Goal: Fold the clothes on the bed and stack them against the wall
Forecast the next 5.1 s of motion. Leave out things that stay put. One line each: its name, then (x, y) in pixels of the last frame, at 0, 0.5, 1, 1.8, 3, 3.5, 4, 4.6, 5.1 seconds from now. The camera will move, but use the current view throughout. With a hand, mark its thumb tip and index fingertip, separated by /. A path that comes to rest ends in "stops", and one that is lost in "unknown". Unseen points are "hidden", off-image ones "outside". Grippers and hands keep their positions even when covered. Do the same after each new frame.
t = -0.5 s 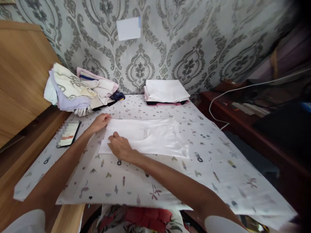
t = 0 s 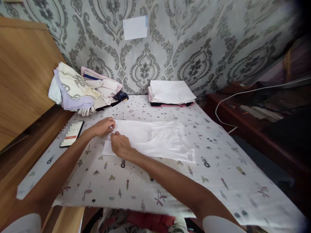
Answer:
white shirt: (148, 140) (148, 139) (148, 139) (160, 139) (159, 139) (168, 139) (195, 145) (191, 132) (185, 139)
left hand: (112, 129)/(113, 130) (112, 124)/(112, 126) (113, 123)/(111, 122) (142, 121)/(142, 118) (134, 123)/(135, 118) (139, 116)/(138, 112) unknown
right hand: (113, 141)/(111, 140) (110, 141)/(108, 136) (107, 150)/(105, 145) (141, 148)/(147, 146) (133, 161)/(130, 152) (143, 150)/(136, 147) (194, 159)/(184, 151) (182, 130)/(175, 123) (172, 125)/(169, 120)

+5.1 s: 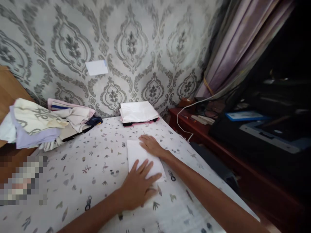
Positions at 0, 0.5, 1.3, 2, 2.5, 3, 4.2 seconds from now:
white shirt: (141, 157) (144, 161) (135, 108) (132, 113) stops
cream T-shirt with lettering: (35, 117) (35, 117) (35, 117) (35, 117) (35, 117) (35, 117) (118, 148)
left hand: (156, 190)/(161, 175) (130, 170)/(128, 167) unknown
right hand: (140, 143)/(138, 138) (144, 143)/(146, 140) (148, 106)/(148, 104) (133, 111)/(130, 110) (129, 105)/(128, 101) (125, 107)/(126, 105) unknown

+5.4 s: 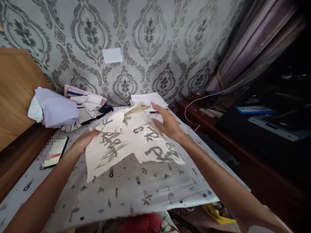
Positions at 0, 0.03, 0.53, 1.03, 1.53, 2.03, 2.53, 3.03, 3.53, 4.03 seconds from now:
cream T-shirt with lettering: (130, 139) (126, 139) (119, 140) (128, 169) (130, 167) (129, 161) (129, 157) stops
left hand: (103, 132)/(101, 132) (102, 134)/(101, 135) (101, 149)/(102, 147) (94, 179)/(100, 167) (111, 150)/(118, 150) (99, 129)/(98, 133) (102, 127)/(102, 128) (124, 139)/(119, 132) (113, 142)/(108, 132) (109, 186)/(116, 167)
right hand: (153, 119)/(151, 104) (151, 123)/(149, 108) (144, 143)/(148, 147) (163, 185)/(168, 190) (147, 128)/(148, 127) (142, 121)/(142, 118) (142, 117)/(143, 117) (128, 131)/(128, 126) (132, 144)/(130, 137) (158, 198)/(148, 178)

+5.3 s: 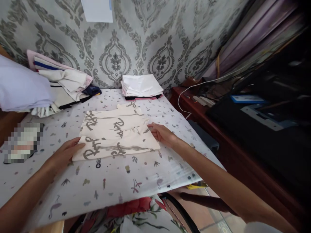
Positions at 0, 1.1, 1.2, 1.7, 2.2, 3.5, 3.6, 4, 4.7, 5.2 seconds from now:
cream T-shirt with lettering: (118, 133) (118, 135) (118, 135) (118, 135) (118, 135) (119, 138) stops
right hand: (149, 123)/(147, 126) (159, 149)/(157, 140) stops

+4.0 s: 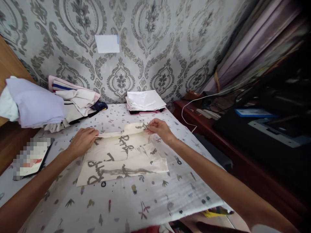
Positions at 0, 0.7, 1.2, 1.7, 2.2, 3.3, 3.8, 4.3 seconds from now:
left hand: (97, 135)/(97, 139) (95, 143)/(96, 145) (91, 137)/(92, 137) (113, 159)/(117, 155) (110, 147)/(108, 140) (90, 143)/(96, 139) (91, 141)/(95, 139) (109, 137)/(110, 131)
right hand: (146, 127)/(150, 126) (155, 145)/(149, 145) (142, 137)/(138, 136) (107, 141)/(106, 143) (108, 136)/(106, 138) (146, 149)/(141, 149) (147, 144)/(144, 146) (133, 135)/(133, 131)

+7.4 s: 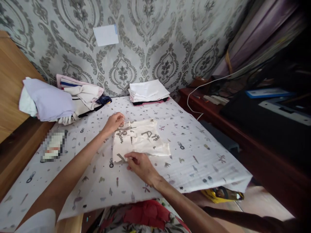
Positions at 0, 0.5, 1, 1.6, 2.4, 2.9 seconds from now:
left hand: (125, 119)/(126, 120) (129, 131)/(129, 122) (128, 139)/(130, 131) (126, 157)/(123, 160) (131, 160)/(130, 163) (127, 130)/(128, 124)
right hand: (129, 160)/(123, 158) (131, 159)/(127, 159) (131, 162)/(125, 157) (135, 155)/(134, 155) (137, 148)/(135, 151) (120, 160)/(121, 158)

